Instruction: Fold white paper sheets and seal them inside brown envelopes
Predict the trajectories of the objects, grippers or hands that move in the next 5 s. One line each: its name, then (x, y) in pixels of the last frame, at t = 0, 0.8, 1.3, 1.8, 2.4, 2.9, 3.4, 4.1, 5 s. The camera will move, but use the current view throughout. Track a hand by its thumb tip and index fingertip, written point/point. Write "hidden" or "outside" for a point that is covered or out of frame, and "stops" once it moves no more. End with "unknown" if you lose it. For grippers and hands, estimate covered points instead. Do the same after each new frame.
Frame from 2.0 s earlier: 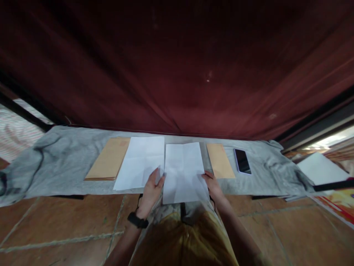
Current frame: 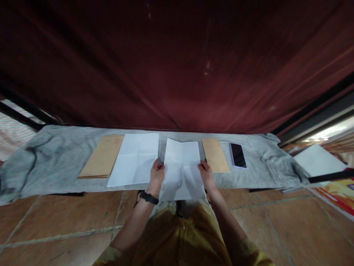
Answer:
white paper sheet: (182, 168) (184, 164) (184, 133) (184, 161) stops
left hand: (165, 166)/(162, 160) (167, 163)/(163, 164) (163, 150)/(160, 153) (169, 170)/(165, 171) (171, 173)/(173, 167) (181, 168)/(182, 158) (178, 168)/(174, 157) (189, 168)/(189, 158) (180, 171)/(177, 161)
right hand: (198, 165)/(197, 165) (204, 162)/(205, 165) (208, 151)/(206, 150) (202, 168)/(202, 170) (197, 171)/(196, 166) (182, 164)/(182, 158) (189, 166)/(189, 157) (191, 167)/(193, 158) (195, 171)/(197, 161)

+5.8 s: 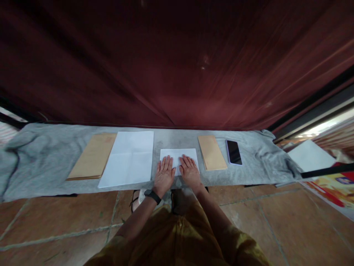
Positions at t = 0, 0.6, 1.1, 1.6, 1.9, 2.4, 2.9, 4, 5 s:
left hand: (174, 169)/(173, 159) (167, 171)/(164, 161) (164, 170)/(164, 160) (164, 168)/(159, 158) (163, 169)/(158, 158) (162, 175)/(156, 161) (162, 173)/(157, 159) (166, 167)/(155, 155) (168, 163)/(173, 154)
right hand: (180, 167)/(179, 159) (188, 169)/(189, 160) (182, 174)/(180, 165) (186, 176)/(184, 167) (191, 178)/(189, 168) (186, 174)/(182, 165) (177, 167)/(176, 158) (189, 167)/(187, 163) (181, 170)/(176, 163)

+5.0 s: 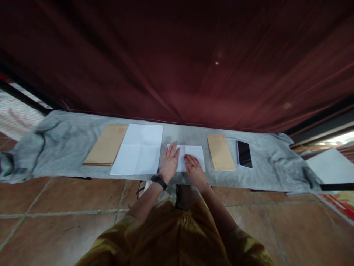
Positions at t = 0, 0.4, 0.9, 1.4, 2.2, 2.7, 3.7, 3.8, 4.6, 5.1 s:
left hand: (176, 158)/(181, 150) (189, 162)/(189, 154) (184, 164)/(184, 154) (178, 166)/(178, 155) (187, 180)/(188, 170) (187, 184)/(188, 172) (188, 187)/(188, 174) stops
right hand: (188, 166)/(183, 158) (189, 168)/(187, 160) (196, 171)/(196, 162) (199, 173)/(198, 163) (186, 157)/(182, 151) (186, 154)/(182, 149) (185, 151)/(182, 145) (185, 150)/(182, 145) (189, 152)/(186, 151) (195, 162)/(190, 161)

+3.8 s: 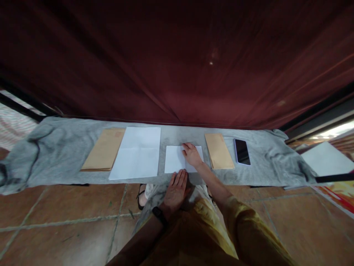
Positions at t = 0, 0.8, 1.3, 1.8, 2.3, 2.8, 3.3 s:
white paper sheet: (184, 159) (184, 159) (184, 159) (184, 157) (185, 160) (182, 154) (185, 151)
left hand: (189, 188)/(188, 174) (190, 190)/(188, 174) (188, 189)/(188, 173) (187, 182)/(187, 172) (170, 161)/(171, 165) (166, 167)/(164, 165) (161, 169)/(160, 171)
right hand: (184, 151)/(181, 146) (188, 153)/(185, 152) (194, 162)/(190, 162) (192, 158)/(192, 160) (187, 159)/(191, 162) (190, 153)/(192, 159) (194, 146)/(197, 152)

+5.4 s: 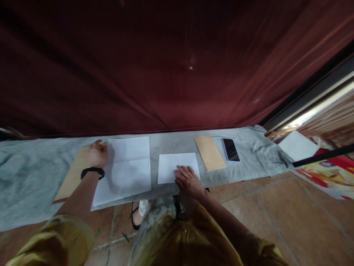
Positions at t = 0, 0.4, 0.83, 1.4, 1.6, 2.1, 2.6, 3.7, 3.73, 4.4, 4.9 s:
white paper sheet: (178, 168) (178, 168) (178, 168) (178, 168) (177, 170) (174, 165) (176, 159) (180, 166) stops
left hand: (105, 144)/(100, 142) (175, 176)/(175, 165) (172, 178)/(166, 167) (164, 173)/(159, 164) (163, 173)/(156, 165) (159, 172)/(157, 171) (157, 166)/(155, 167) (180, 181)/(178, 168) (180, 181)/(178, 168) (178, 183)/(173, 170) (182, 180)/(181, 171)
right hand: (178, 182)/(174, 173) (180, 175)/(176, 166) (186, 173)/(185, 164) (193, 177)/(191, 167) (194, 174)/(192, 165) (196, 166)/(196, 163) (197, 160)/(198, 154) (179, 173)/(176, 166) (180, 173)/(177, 166) (191, 177)/(190, 167) (195, 171)/(196, 163)

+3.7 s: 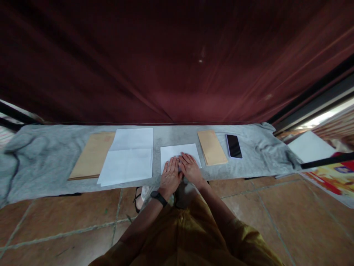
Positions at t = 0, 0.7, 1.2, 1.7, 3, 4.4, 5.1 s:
white paper sheet: (180, 158) (180, 158) (180, 158) (181, 157) (171, 156) (178, 158) (178, 156)
left hand: (179, 172)/(178, 160) (177, 173)/(173, 161) (181, 171)/(181, 162) (183, 171)/(180, 159) (179, 173)/(168, 157) (166, 169)/(166, 161) (168, 165)/(163, 153)
right hand: (180, 165)/(177, 158) (190, 169)/(190, 159) (195, 164)/(196, 156) (196, 159)/(195, 154) (187, 165)/(178, 160) (191, 166)/(189, 163) (191, 160)/(192, 159)

